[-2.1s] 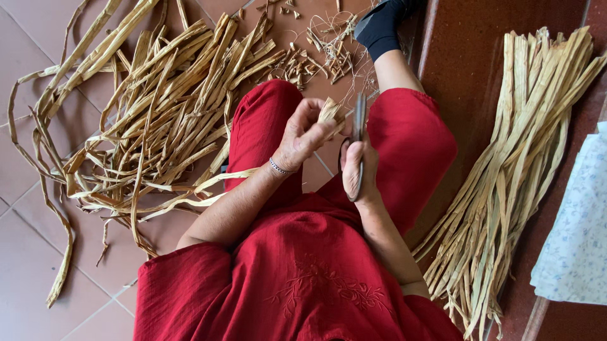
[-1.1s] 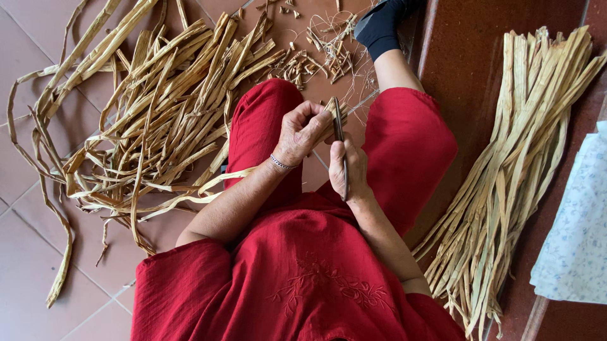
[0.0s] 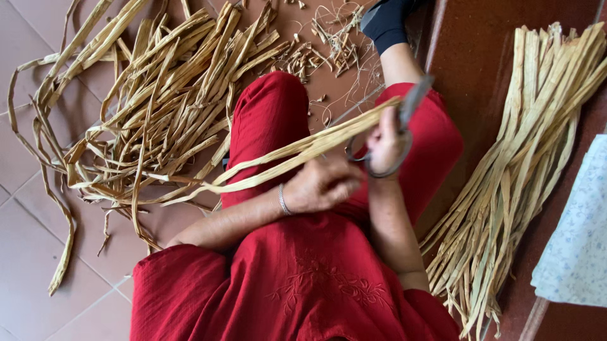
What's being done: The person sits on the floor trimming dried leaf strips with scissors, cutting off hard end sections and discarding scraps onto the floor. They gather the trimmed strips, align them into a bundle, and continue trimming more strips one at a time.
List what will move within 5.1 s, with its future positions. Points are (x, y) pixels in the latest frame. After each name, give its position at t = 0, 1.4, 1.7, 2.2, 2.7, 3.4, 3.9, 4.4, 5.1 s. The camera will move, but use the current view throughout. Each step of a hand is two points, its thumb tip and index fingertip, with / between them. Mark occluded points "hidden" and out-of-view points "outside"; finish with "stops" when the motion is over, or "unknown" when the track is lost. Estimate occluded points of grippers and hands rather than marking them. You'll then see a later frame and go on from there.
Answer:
large metal scissors: (394, 131) (459, 135) (424, 125) (384, 133) (385, 142) (376, 132) (371, 132) (368, 133) (344, 152)
thin bunch of dried leaf strips: (280, 163) (303, 122) (307, 117) (304, 111) (297, 105) (303, 107) (308, 107) (308, 108) (302, 109)
left hand: (348, 178)/(356, 159) (191, 7)/(203, 12) (294, 52)/(293, 50) (292, 68)/(295, 66) (295, 73)/(300, 78) (305, 91)/(308, 95) (312, 89)/(314, 94) (312, 89)/(315, 94) (303, 72)/(306, 80)
right hand: (391, 107)/(381, 122) (458, 116)/(449, 124) (414, 116)/(434, 103) (364, 140)/(418, 104) (370, 139)/(385, 113) (369, 126)/(371, 105) (370, 130)/(354, 126) (369, 132)/(355, 128) (331, 155)/(333, 127)

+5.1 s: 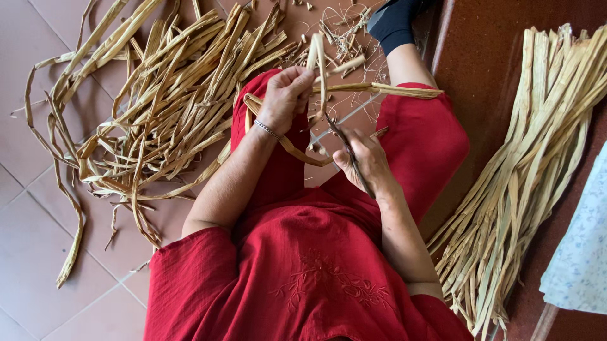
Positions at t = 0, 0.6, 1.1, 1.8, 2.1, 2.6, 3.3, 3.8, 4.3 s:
large metal scissors: (349, 152) (342, 154) (378, 134) (499, 172) (565, 281) (476, 326) (471, 334) (520, 286) (404, 143)
thin bunch of dried leaf strips: (308, 109) (313, 103) (321, 97) (392, 139) (452, 180) (475, 202) (467, 203) hidden hidden
left hand: (310, 72)/(312, 80) (319, 79)/(323, 84) (336, 100)/(335, 75) (330, 135)/(333, 123) (336, 105)/(335, 98) (509, 100)/(519, 94) (391, 81)/(399, 76) (225, 50)/(226, 46) (243, 93)/(232, 89)
right hand: (336, 153)/(338, 126) (342, 148)/(332, 154) (370, 126)/(363, 125) (510, 160)/(511, 160) (605, 282)/(583, 273) (502, 326)/(491, 323) outside/(488, 332) (536, 279)/(521, 271) (417, 131)/(394, 132)

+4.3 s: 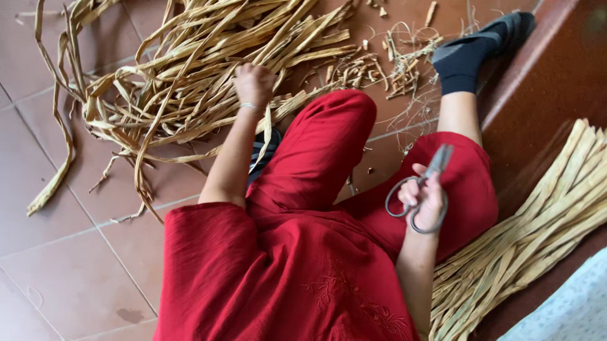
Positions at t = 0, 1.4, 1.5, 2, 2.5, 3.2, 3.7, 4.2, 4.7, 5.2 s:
large metal scissors: (424, 183) (406, 165) (397, 164) (383, 173) (389, 174) (393, 166) (410, 172) (412, 173) (407, 172) (390, 171)
thick bundle of dried leaf strips: (261, 109) (267, 138) (244, 136) (251, 150) (261, 147) (261, 143) (269, 155) (258, 159) (248, 162) (245, 158)
left hand: (278, 73)/(268, 64) (333, 94)/(331, 82) (345, 104)/(342, 96) (373, 131)/(371, 127) (388, 141)/(387, 138) (385, 152)/(385, 147) (379, 161)/(387, 150) (377, 164)/(398, 133) (389, 152)/(394, 141) (383, 140)/(381, 138)
right hand: (441, 177)/(418, 169) (414, 160)/(399, 146) (398, 163)/(388, 144) (377, 174)/(381, 140) (384, 179)/(389, 151) (395, 162)/(383, 159) (393, 159)/(394, 163) (397, 163)/(395, 163) (393, 160)/(392, 162) (392, 165)/(385, 141)

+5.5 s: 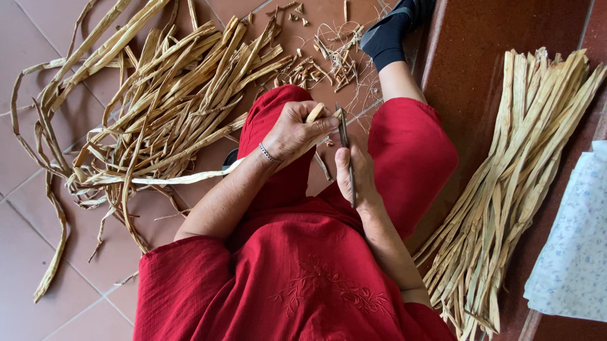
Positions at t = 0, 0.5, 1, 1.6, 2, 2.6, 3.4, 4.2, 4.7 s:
large metal scissors: (346, 152) (345, 153) (344, 154) (366, 144) (372, 148) (371, 146) (369, 131) (349, 157) (344, 155)
thick bundle of dried leaf strips: (216, 173) (220, 171) (223, 170) (209, 181) (221, 141) (207, 168) (272, 158) (229, 168) (232, 166)
left hand: (336, 124)/(334, 125) (335, 122)/(331, 126) (335, 126)/(331, 129) (308, 112)/(311, 116) (218, 58)/(217, 74) (250, 124)/(245, 121) (289, 166)/(286, 158) (329, 123)/(329, 121) (332, 124)/(331, 126)
right hand: (341, 148)/(337, 133) (344, 152)/(334, 136) (341, 152)/(336, 138) (378, 135)/(349, 139) (387, 134)/(358, 141) (386, 130)/(358, 140) (360, 118)/(352, 124) (348, 152)/(338, 132) (339, 156)/(336, 135)

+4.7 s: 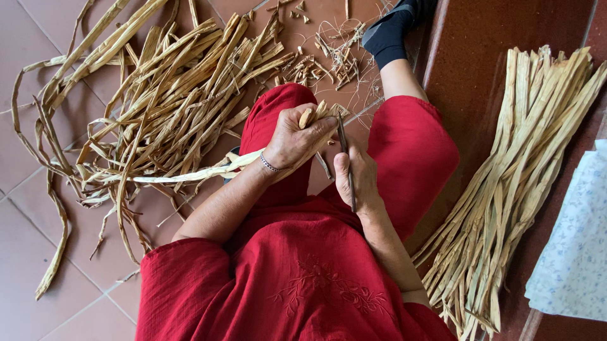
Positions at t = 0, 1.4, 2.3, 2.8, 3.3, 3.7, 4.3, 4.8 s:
large metal scissors: (345, 153) (375, 142) (374, 139) (341, 150) (342, 152) (342, 149) (366, 144) (367, 142)
thick bundle of dried leaf strips: (232, 164) (124, 169) (207, 150) (214, 161) (227, 162) (230, 161) (218, 170) (203, 160)
left hand: (333, 122)/(332, 124) (154, 99)/(149, 96) (233, 89)/(228, 91) (319, 112)/(313, 114) (333, 118)/(335, 112) (332, 121)/(336, 114) (298, 111)/(294, 111) (190, 91)/(179, 98)
right hand: (340, 154)/(337, 133) (369, 127)/(364, 132) (362, 129)/(359, 131) (342, 145)/(329, 128) (338, 148)/(333, 130) (341, 144)/(332, 138) (377, 131)/(352, 138) (378, 129)/(354, 138)

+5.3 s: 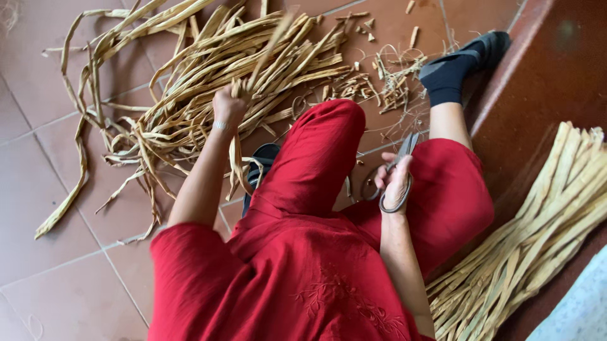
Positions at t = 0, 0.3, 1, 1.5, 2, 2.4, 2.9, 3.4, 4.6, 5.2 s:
large metal scissors: (396, 168) (408, 150) (412, 171) (398, 175) (380, 175) (382, 175) (382, 176) (389, 175) (467, 196) (547, 261)
thick bundle of dried leaf strips: (235, 152) (232, 160) (281, 148) (263, 156) (265, 155) (267, 153) (267, 153) (269, 150) (324, 164) (390, 165)
left hand: (253, 91)/(246, 93) (288, 147)/(278, 143) (361, 177)/(380, 161) (372, 145)/(369, 141) (372, 143)/(376, 135) (374, 149)/(379, 145) (373, 153)/(376, 150) (377, 162)/(379, 154) (360, 169)/(378, 159) (288, 100)/(302, 109)
right hand: (410, 156)/(386, 156) (401, 138)/(399, 131) (382, 157)/(402, 147) (407, 178)/(383, 147) (377, 176)/(373, 159) (379, 174)/(376, 161) (384, 179)/(374, 165) (392, 171)/(374, 175) (468, 181)/(456, 174) (588, 251)/(571, 235)

